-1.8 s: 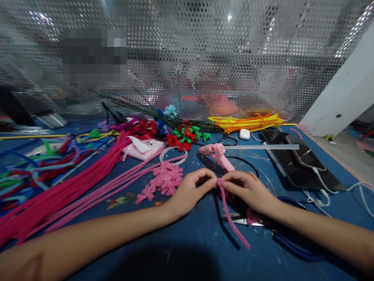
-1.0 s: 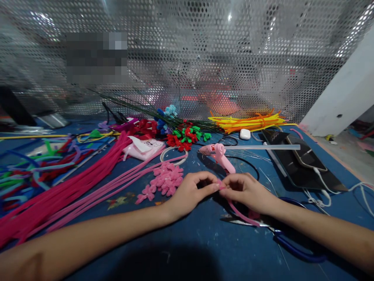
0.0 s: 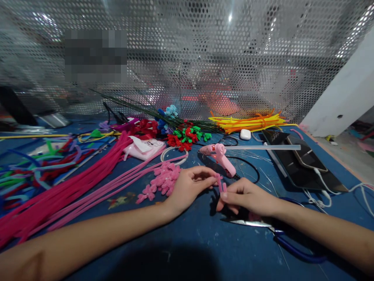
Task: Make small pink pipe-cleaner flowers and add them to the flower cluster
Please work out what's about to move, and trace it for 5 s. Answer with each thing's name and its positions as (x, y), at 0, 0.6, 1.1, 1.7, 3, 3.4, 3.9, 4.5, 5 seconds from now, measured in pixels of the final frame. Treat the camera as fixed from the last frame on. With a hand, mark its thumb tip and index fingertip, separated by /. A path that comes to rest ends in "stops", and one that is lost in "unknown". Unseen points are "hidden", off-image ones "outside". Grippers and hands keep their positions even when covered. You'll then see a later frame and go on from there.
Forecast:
pink pipe cleaner with petal-shaped end: (221, 185) (221, 188) (227, 193) (222, 194) (225, 195) (226, 190) (223, 188) (220, 183) (223, 189)
left hand: (218, 178)/(217, 177) (220, 192)/(222, 192) (219, 193)/(222, 194) (223, 188)/(219, 189) (226, 201)/(224, 205) (223, 193)/(220, 193) (223, 193)/(225, 189) (220, 181)/(218, 180) (224, 190)/(221, 188)
right hand: (219, 196)/(217, 213) (220, 199)/(222, 222) (222, 187)/(225, 202) (227, 189)/(220, 187) (227, 186)/(223, 188) (228, 190)/(224, 190) (227, 193)/(221, 193) (223, 190)/(223, 195) (224, 194)/(226, 197)

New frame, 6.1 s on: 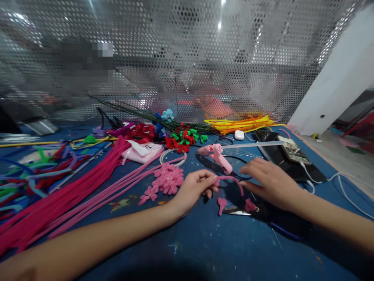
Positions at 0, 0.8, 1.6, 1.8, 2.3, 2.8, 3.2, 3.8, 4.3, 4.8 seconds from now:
pink pipe cleaner with petal-shaped end: (221, 180) (213, 171) (222, 184) (222, 186) (219, 193) (216, 180) stops
blue-handled scissors: (264, 216) (282, 199) (245, 206) (244, 206) (246, 205) (284, 199) (294, 189) (291, 220) (269, 197) (254, 203)
pink pipe-cleaner petal: (221, 205) (221, 205) (221, 205) (221, 205) (221, 205) (221, 205) (221, 205) (224, 195) (221, 194) (216, 192)
left hand: (218, 176)/(216, 182) (213, 176)/(210, 174) (219, 191)/(217, 189) (220, 193)/(218, 190) (221, 193)/(219, 192) (220, 198)/(228, 199) (218, 195)/(220, 197) (213, 205)/(220, 204) (220, 192)/(222, 190) (219, 191)/(219, 189)
right hand: (241, 183)/(240, 178) (271, 214)/(281, 200) (236, 222)/(252, 221) (236, 225)/(251, 220) (237, 217)/(251, 225) (279, 206)/(293, 209) (283, 200)/(297, 200) (297, 211)/(305, 256) (265, 234)/(273, 210) (249, 215)/(262, 198)

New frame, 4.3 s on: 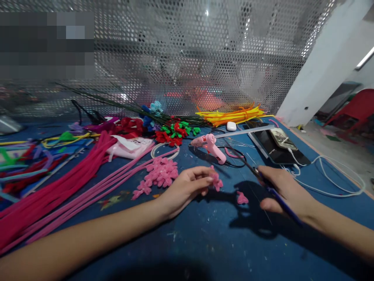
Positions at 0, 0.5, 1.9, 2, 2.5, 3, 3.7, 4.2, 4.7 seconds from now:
blue-handled scissors: (261, 178) (248, 188) (250, 174) (251, 172) (254, 181) (248, 194) (247, 193) (245, 196) (251, 187)
pink pipe-cleaner petal: (216, 181) (212, 179) (208, 187) (208, 187) (223, 189) (226, 193) (225, 199) (229, 191) (219, 188)
pink pipe-cleaner petal: (242, 199) (242, 199) (226, 183) stops
left hand: (216, 178)/(218, 177) (214, 178)/(214, 176) (233, 224)/(252, 215) (236, 226)/(254, 221) (227, 192)/(224, 186) (231, 196)/(216, 183) (229, 196)/(213, 185) (234, 195)/(213, 186) (223, 190)/(214, 185)
right hand: (259, 210)/(265, 191) (244, 199)/(255, 183) (242, 189)/(251, 173) (244, 186)/(252, 174) (247, 199)/(259, 181) (242, 215)/(253, 190) (244, 209)/(256, 195) (244, 231)/(251, 197) (246, 214)/(255, 191)

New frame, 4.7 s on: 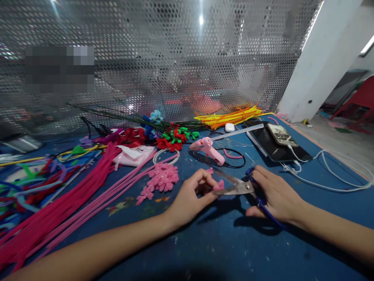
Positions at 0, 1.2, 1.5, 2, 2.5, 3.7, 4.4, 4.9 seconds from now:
pink pipe cleaner with petal-shaped end: (210, 172) (209, 170) (208, 169) (213, 173) (215, 179) (214, 181) (213, 172) (205, 166)
blue-handled scissors: (250, 187) (251, 177) (248, 178) (248, 178) (244, 181) (246, 177) (248, 192) (257, 182)
pink pipe-cleaner petal: (217, 189) (222, 202) stops
left hand: (220, 191)/(212, 186) (211, 175)/(209, 166) (209, 171)/(208, 172) (215, 179)/(220, 179) (220, 188)/(223, 190) (220, 185)/(223, 190) (217, 180)/(219, 185) (208, 171)/(211, 175)
right hand: (244, 214)/(254, 190) (245, 189)/(259, 182) (246, 187)/(259, 176) (244, 189)/(259, 177) (243, 186)/(256, 178) (243, 184)/(257, 174) (244, 196)/(265, 212) (252, 191)/(268, 191)

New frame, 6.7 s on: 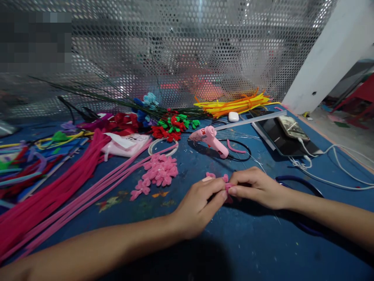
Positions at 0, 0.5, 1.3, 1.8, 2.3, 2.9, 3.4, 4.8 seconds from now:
blue-handled scissors: (278, 187) (278, 187) (278, 187) (269, 181) (260, 167) (280, 183) stops
pink pipe-cleaner petal: (228, 191) (232, 203) (221, 196) stops
left hand: (227, 192)/(226, 205) (231, 207)/(220, 221) (208, 163)/(216, 162) (215, 167)/(216, 175) (214, 165)/(216, 173) (212, 164)/(216, 174) (207, 164)/(214, 170) (172, 201)/(189, 202)
right hand: (228, 192)/(231, 200) (232, 208)/(239, 217) (237, 175)/(226, 168) (257, 174)/(247, 167) (249, 177)/(251, 181) (215, 221)/(202, 213) (322, 268)/outside (267, 215)/(256, 214)

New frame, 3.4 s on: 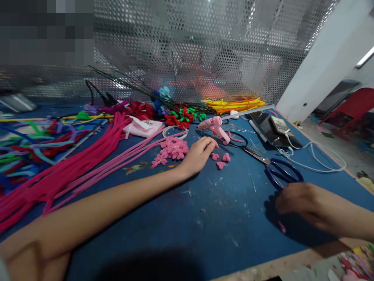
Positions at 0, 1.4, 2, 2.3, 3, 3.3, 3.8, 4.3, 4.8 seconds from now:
short curved pink pipe-cleaner length: (236, 140) (236, 140) (236, 140) (236, 140) (236, 140) (236, 140) (236, 140) (255, 137) hidden
left hand: (214, 143)/(218, 149) (185, 170)/(198, 173) (212, 207)/(212, 175) outside/(254, 229) outside outside outside/(279, 213) (304, 280)/(312, 279) (175, 139)/(179, 136)
right hand: (289, 205)/(277, 218) (257, 182)/(249, 182) (258, 182)/(249, 183) (257, 183)/(250, 183) (254, 165)/(247, 164) (251, 158)/(246, 156) (245, 147)/(245, 141) (260, 150)/(261, 145) (268, 174)/(265, 170)

